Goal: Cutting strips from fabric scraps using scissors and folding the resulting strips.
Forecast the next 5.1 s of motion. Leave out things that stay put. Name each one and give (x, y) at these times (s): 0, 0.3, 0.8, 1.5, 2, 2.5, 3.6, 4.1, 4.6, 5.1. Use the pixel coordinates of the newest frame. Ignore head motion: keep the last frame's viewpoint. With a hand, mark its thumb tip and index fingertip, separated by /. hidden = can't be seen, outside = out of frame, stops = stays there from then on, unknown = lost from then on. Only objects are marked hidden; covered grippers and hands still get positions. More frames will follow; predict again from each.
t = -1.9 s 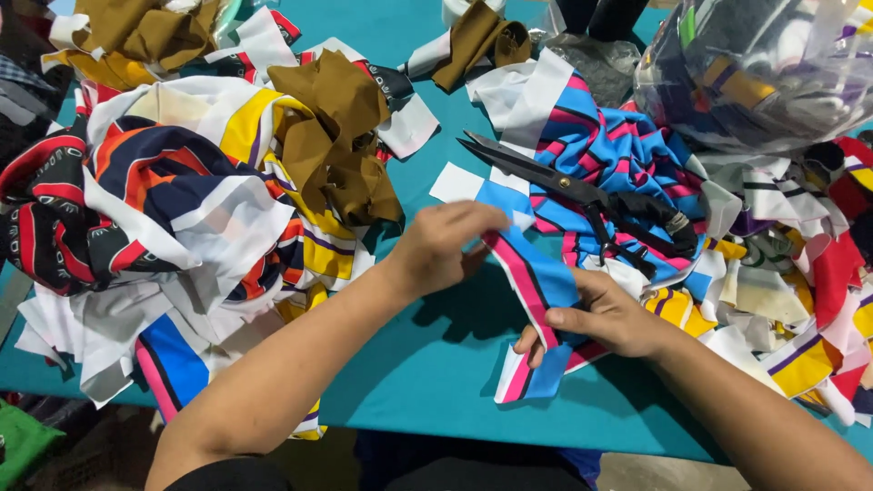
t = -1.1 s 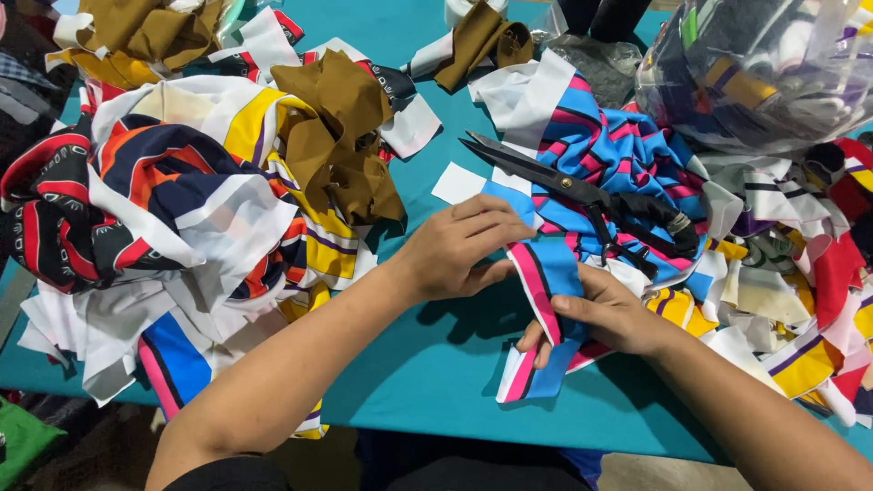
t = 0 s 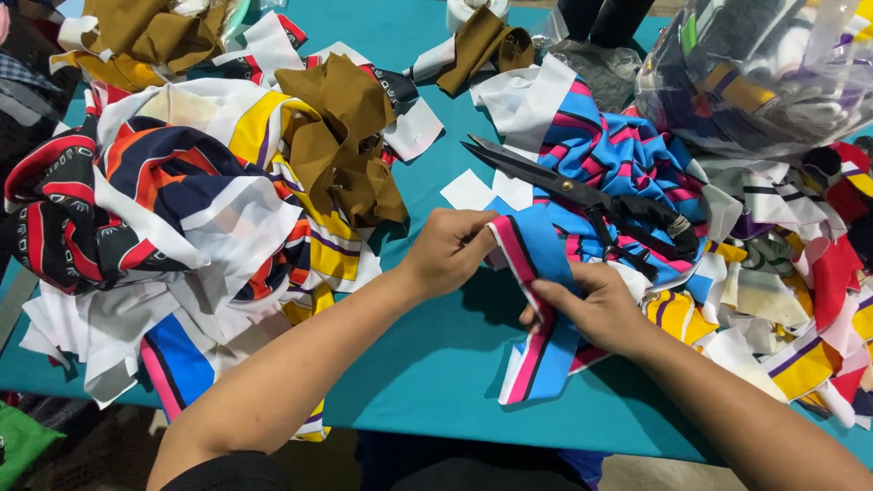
blue, pink and black striped fabric strip: (542, 280) (541, 292) (517, 253) (522, 232) (528, 261) (524, 259) (541, 262) (528, 250) (502, 281) (500, 283)
left hand: (507, 224)/(508, 250) (519, 262)/(537, 251) (447, 198)/(488, 210) (428, 191)/(455, 150) (476, 256)/(500, 236) (504, 284)/(512, 246) (482, 243)/(486, 228) (486, 233)/(488, 228) (454, 201)/(425, 229) (485, 246)/(467, 246)
right hand: (529, 283)/(524, 308) (531, 285)/(513, 250) (536, 282)/(537, 281) (552, 266)/(557, 254) (550, 298)/(539, 270) (558, 266)/(538, 240) (625, 234)/(585, 237) (555, 270)/(551, 258) (546, 288)/(538, 278) (533, 284)/(521, 260)

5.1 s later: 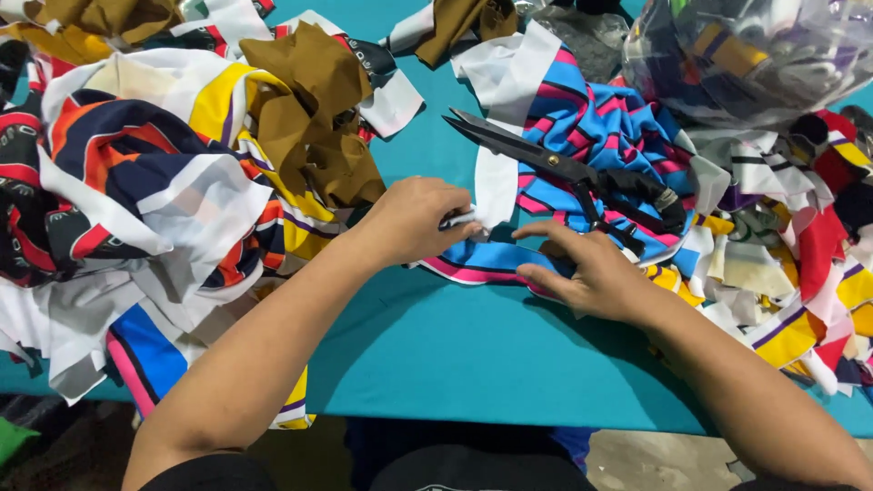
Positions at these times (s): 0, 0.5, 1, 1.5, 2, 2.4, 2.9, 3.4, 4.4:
blue, pink and black striped fabric strip: (488, 262) (491, 272) (498, 276) (495, 277) (517, 255) (514, 243) (501, 243) (502, 240) (492, 256)
left hand: (473, 224)/(454, 224) (498, 252)/(516, 235) (512, 252)/(513, 245) (510, 241)/(516, 244) (491, 234)/(500, 239) (505, 232)/(511, 224) (461, 210)/(510, 208) (469, 219)/(520, 200) (489, 222)/(514, 215)
right hand: (523, 263)/(510, 237) (536, 265)/(509, 259) (533, 262)/(522, 219) (529, 265)/(521, 214) (533, 254)/(532, 216) (529, 253)/(531, 232) (536, 260)/(522, 238) (529, 264)/(519, 238) (551, 259)/(525, 269)

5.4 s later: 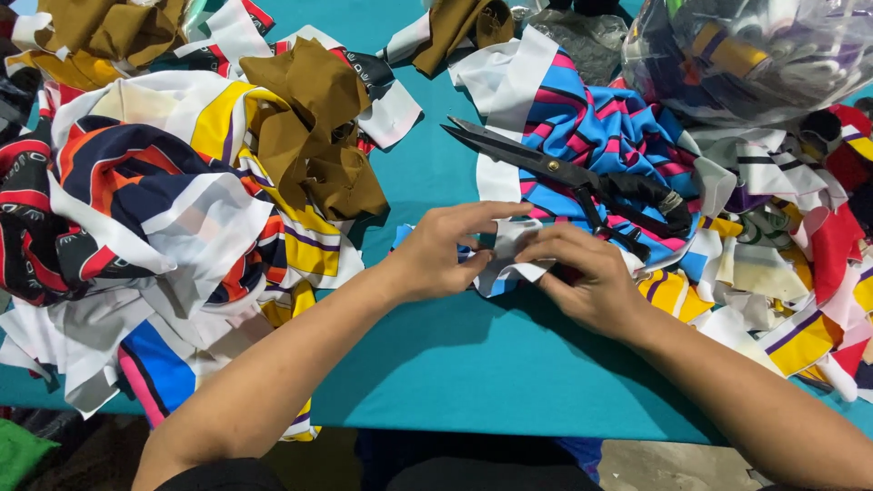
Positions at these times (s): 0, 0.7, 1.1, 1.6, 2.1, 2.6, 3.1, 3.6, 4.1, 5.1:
blue, pink and black striped fabric strip: (499, 267) (502, 267) (507, 273) (505, 275) (522, 238) (539, 233) (556, 249) (582, 265) (603, 268) (498, 279)
left hand: (486, 249)/(532, 205) (506, 248)/(508, 241) (514, 256)/(517, 255) (512, 259)/(520, 244) (497, 250)/(497, 246) (442, 263)/(428, 265) (390, 249)/(398, 253) (410, 270)/(416, 260) (416, 279)/(456, 251) (426, 271)/(435, 272)
right hand: (524, 266)/(514, 258) (530, 262)/(516, 249) (521, 260)/(520, 242) (521, 260)/(517, 257) (603, 205)/(599, 196) (686, 179)/(689, 176) (765, 221)/(774, 215) (790, 244)/(793, 237) (815, 251)/(820, 241) (522, 253)/(519, 241)

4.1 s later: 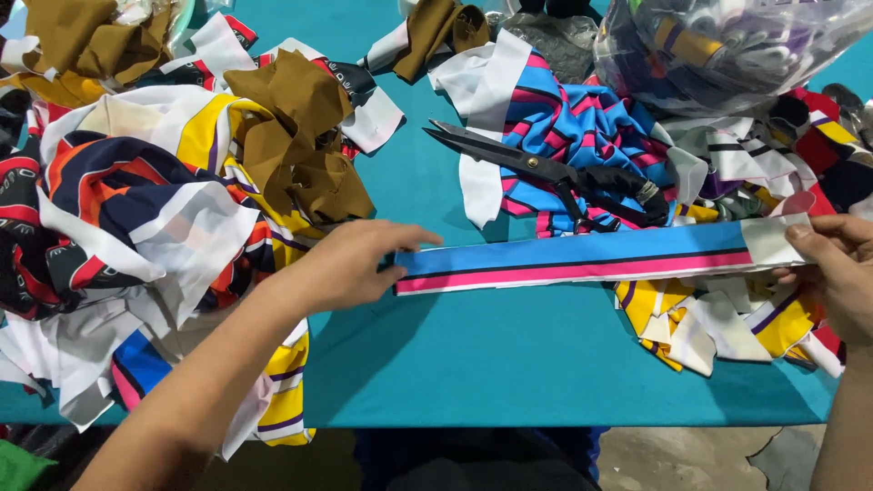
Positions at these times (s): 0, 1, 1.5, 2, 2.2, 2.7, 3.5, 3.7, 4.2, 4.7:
blue, pink and black striped fabric strip: (587, 256) (483, 269) (459, 270) (507, 267) (507, 270) (505, 270) (469, 282) (445, 289) (464, 282) (461, 284)
left hand: (404, 274)/(442, 245) (412, 265)/(421, 266) (408, 246)/(424, 235) (422, 267)/(427, 264) (423, 266)/(425, 266) (421, 265)/(425, 258) (421, 279)/(431, 270) (411, 271)/(429, 261) (425, 284)/(432, 275) (417, 279)/(424, 289)
right hand: (791, 230)/(796, 220) (505, 243)/(502, 233) (446, 273)/(443, 253) (598, 264)/(612, 256) (591, 265)/(594, 277) (586, 268)/(588, 278) (489, 261)/(493, 278) (447, 277)/(453, 293) (570, 233)/(548, 204) (531, 231)/(522, 210)

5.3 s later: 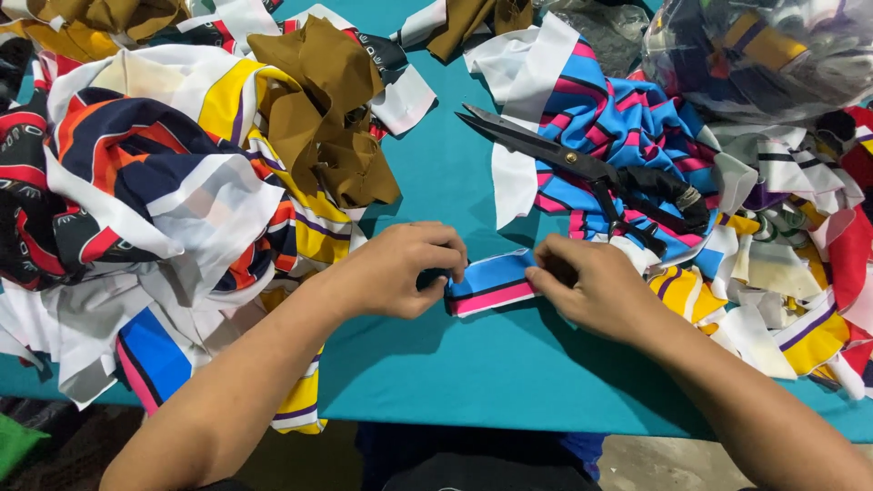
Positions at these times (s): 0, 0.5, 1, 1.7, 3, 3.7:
blue, pink and black striped fabric strip: (492, 284) (508, 278) (498, 284) (492, 293) (534, 257) (526, 252)
left hand: (443, 277)/(456, 286) (463, 288)/(467, 296) (464, 294)/(467, 302) (465, 293)/(471, 290) (517, 264)/(525, 244) (519, 246)/(516, 235)
right hand: (531, 270)/(534, 272) (543, 252)/(543, 251) (514, 276)/(518, 261) (508, 278)/(500, 269) (539, 265)/(529, 235) (546, 254)/(516, 239)

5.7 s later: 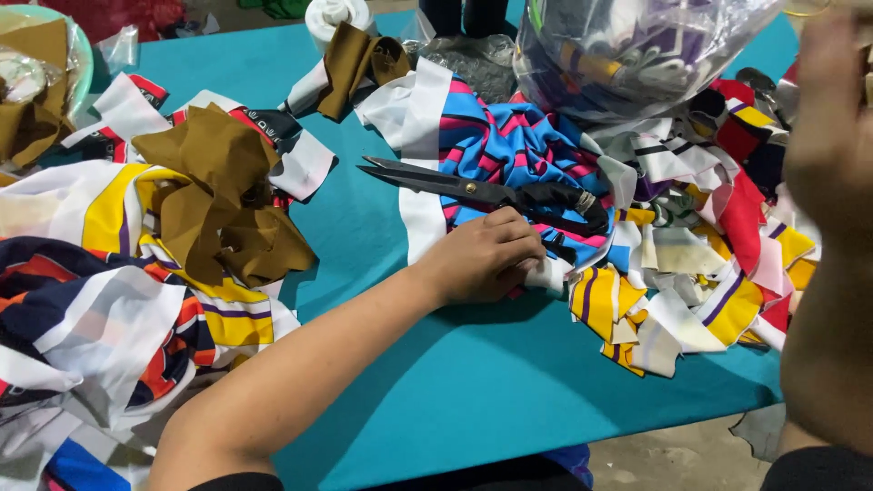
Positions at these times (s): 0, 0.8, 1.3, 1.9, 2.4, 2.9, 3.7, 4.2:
yellow and white fabric scrap with purple stripes: (606, 300) (606, 300) (606, 300) (606, 300) (606, 300) (606, 300) (614, 324) (516, 327)
left hand: (531, 263)/(540, 259) (532, 267)/(538, 262) (530, 243)/(530, 232) (495, 224)/(521, 246) (590, 215)/(579, 213) (701, 129)/(744, 207) (569, 355)/(566, 350) (480, 341)/(421, 337)
right hand: (823, 20)/(808, 59) (630, 298)/(636, 286) (615, 220)/(597, 180) (620, 201)/(591, 153) (647, 164)/(664, 194) (588, 230)/(562, 226) (676, 136)/(668, 128) (693, 169)/(660, 155)

